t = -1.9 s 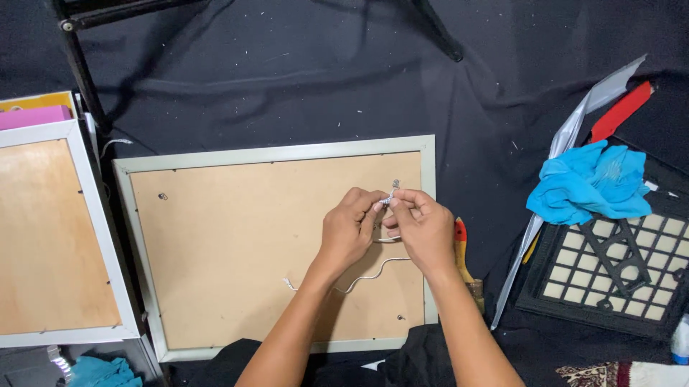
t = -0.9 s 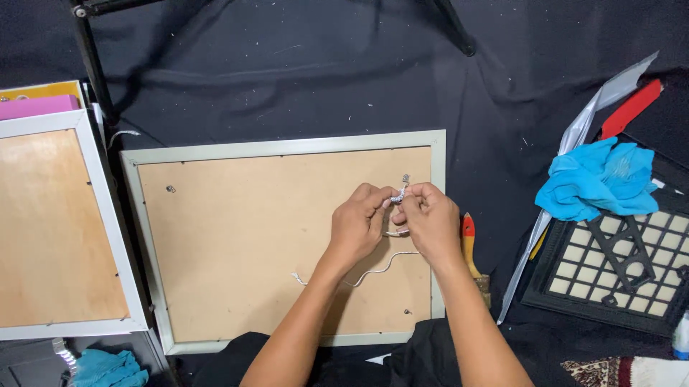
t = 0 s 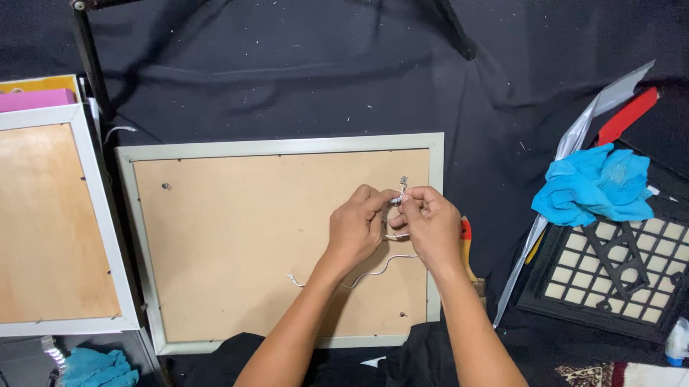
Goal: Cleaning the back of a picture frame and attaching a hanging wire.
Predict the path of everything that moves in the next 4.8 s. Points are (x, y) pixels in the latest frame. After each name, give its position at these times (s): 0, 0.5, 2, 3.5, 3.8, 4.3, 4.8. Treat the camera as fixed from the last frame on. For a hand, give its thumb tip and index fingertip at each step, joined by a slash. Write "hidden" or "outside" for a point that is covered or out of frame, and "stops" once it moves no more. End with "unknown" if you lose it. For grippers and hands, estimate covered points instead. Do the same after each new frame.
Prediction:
white hanging cord: (395, 236) (393, 234) (393, 218) (399, 227) (388, 231) (405, 235) (398, 237)
left hand: (380, 208)/(398, 197) (379, 206)/(392, 196) (394, 218)/(397, 213) (389, 208)/(393, 208) (385, 200)/(392, 205) (395, 219)/(396, 216) (392, 213)/(399, 192)
right hand: (405, 199)/(401, 198) (399, 203)/(401, 203) (413, 199)/(407, 198) (432, 192)/(429, 192) (409, 234)/(401, 223) (414, 209)/(410, 209) (409, 210)/(404, 209)

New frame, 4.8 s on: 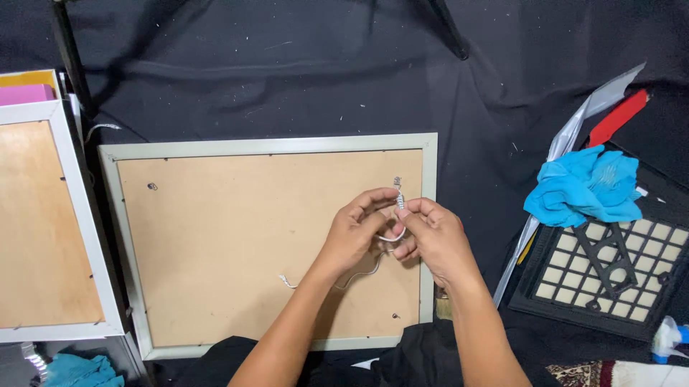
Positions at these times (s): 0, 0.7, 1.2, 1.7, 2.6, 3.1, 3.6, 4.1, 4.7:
white hanging cord: (392, 239) (387, 234) (373, 228) (331, 202) (381, 224) (337, 178) (376, 198) (368, 181) (363, 273)
left hand: (386, 214)/(393, 193) (384, 217)/(393, 198) (325, 190)/(285, 141) (385, 202)/(391, 208) (374, 199)/(375, 179) (388, 190)/(395, 175) (372, 174)/(373, 147) (358, 155)/(353, 152) (364, 273)/(361, 264)
right hand: (403, 211)/(398, 210) (399, 223)/(400, 221) (396, 230)/(395, 226) (409, 218)/(400, 197) (398, 199)/(393, 202) (393, 202)/(385, 203) (394, 205)/(392, 204) (394, 202)/(385, 197) (391, 236)/(388, 238)

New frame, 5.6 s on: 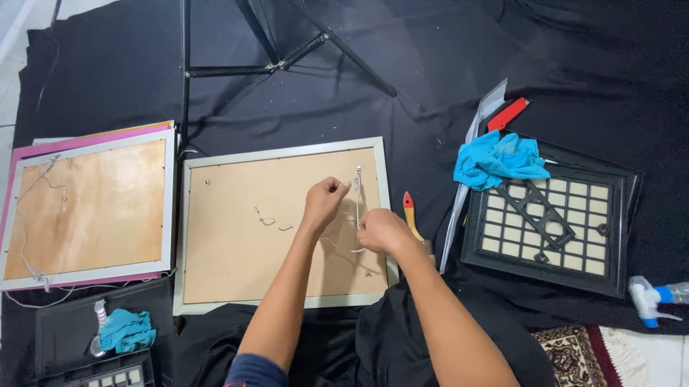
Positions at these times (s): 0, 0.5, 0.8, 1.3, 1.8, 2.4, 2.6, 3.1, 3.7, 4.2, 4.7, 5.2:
white hanging cord: (347, 239) (343, 239) (343, 237) (349, 227) (346, 228) (343, 233) (344, 251) (335, 243) (337, 252) (335, 240) (340, 231) (340, 245)
left hand: (348, 186)/(345, 193) (336, 179)/(340, 174) (356, 178)/(352, 175) (352, 189)/(347, 199) (343, 184)/(343, 181) (354, 193)/(352, 196) (383, 209)/(389, 208) (352, 178)/(349, 177) (377, 205)/(373, 215) (353, 180)/(342, 172) (350, 181)/(349, 183) (376, 184)/(369, 199)
right hand: (363, 232)/(368, 242) (352, 236)/(356, 240) (355, 233)/(362, 243) (361, 230)/(362, 242) (355, 232)/(358, 238) (356, 230)/(359, 238) (354, 233)/(352, 232) (348, 231)/(349, 234) (375, 224)/(380, 226) (350, 233)/(357, 230) (360, 227)/(363, 237) (351, 233)/(356, 226)

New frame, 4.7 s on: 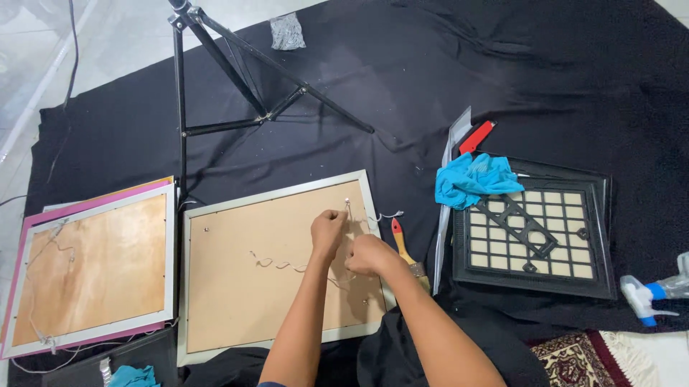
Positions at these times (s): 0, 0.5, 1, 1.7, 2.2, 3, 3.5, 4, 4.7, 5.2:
white hanging cord: (338, 263) (338, 276) (337, 280) (345, 249) (349, 225) (341, 247) (338, 274) (338, 256) (337, 270) (340, 249)
left hand: (345, 215)/(345, 218) (364, 215)/(361, 230) (357, 208)/(353, 202) (334, 211)/(335, 220) (369, 252)/(370, 265) (331, 217)/(332, 224) (378, 210)/(382, 215) (345, 213)/(345, 214) (347, 184)/(352, 175) (344, 213)/(345, 214)
right hand: (356, 258)/(360, 267) (347, 264)/(354, 258) (340, 262)/(349, 258) (358, 258)/(353, 262) (375, 243)/(376, 247) (351, 254)/(358, 266) (348, 252)/(353, 258) (350, 256)/(358, 265) (348, 254)/(355, 263) (351, 252)/(356, 260)

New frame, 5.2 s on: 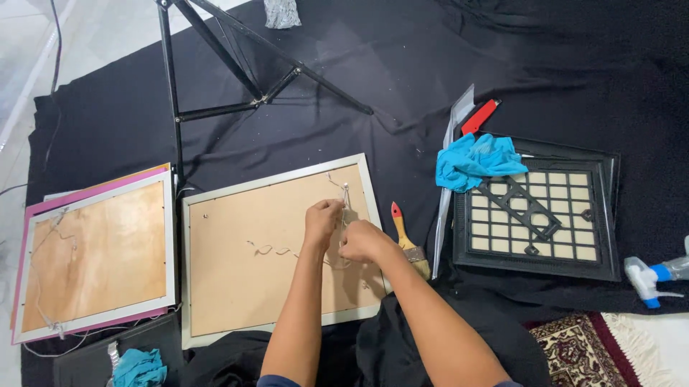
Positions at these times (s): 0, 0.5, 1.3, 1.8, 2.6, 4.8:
white hanging cord: (338, 243) (338, 264) (339, 237) (336, 264) (343, 234) (272, 384)
left hand: (342, 206)/(343, 206) (355, 177)/(358, 155) (334, 208)/(334, 215) (343, 180)/(353, 172) (334, 207)/(336, 213) (259, 347)/(264, 349)
right hand: (349, 246)/(354, 255) (350, 246)/(355, 254) (351, 247)/(354, 256) (351, 249)/(348, 257) (353, 247)/(360, 257) (295, 354)/(267, 335)

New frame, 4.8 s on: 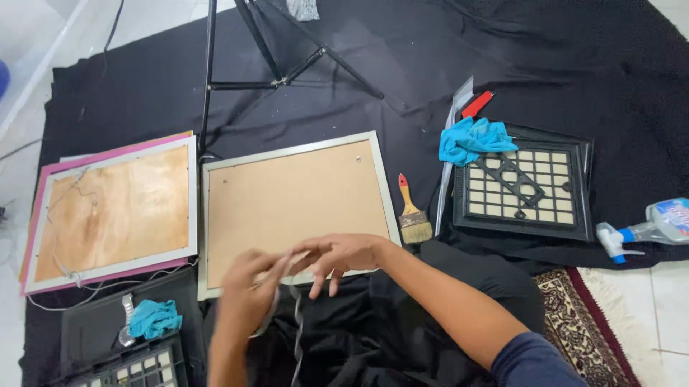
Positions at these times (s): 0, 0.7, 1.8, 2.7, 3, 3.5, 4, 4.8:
white hanging cord: (295, 296) (375, 155) (430, 119) stops
grey picture frame with plain tan backing: (297, 211) (297, 211) (297, 211) (296, 211) (305, 209) (305, 207) (326, 188) (284, 183)
paintbrush with red-tipped wooden handle: (411, 211) (411, 211) (411, 211) (409, 209) (408, 205) (395, 206) (429, 175) (321, 212)
left hand: (285, 265)/(287, 269) (379, 268)/(384, 277) (384, 264)/(386, 274) (230, 245)/(204, 263) (232, 247)/(207, 264) (237, 245)/(216, 259) (257, 241)/(249, 251) (216, 184)/(219, 181)
right hand: (317, 270)/(289, 259) (437, 118)/(431, 117) (416, 158)/(419, 134) (409, 220)/(431, 203) (406, 219)/(428, 209) (394, 218)/(407, 208) (422, 177)/(434, 171) (347, 211)/(352, 206)

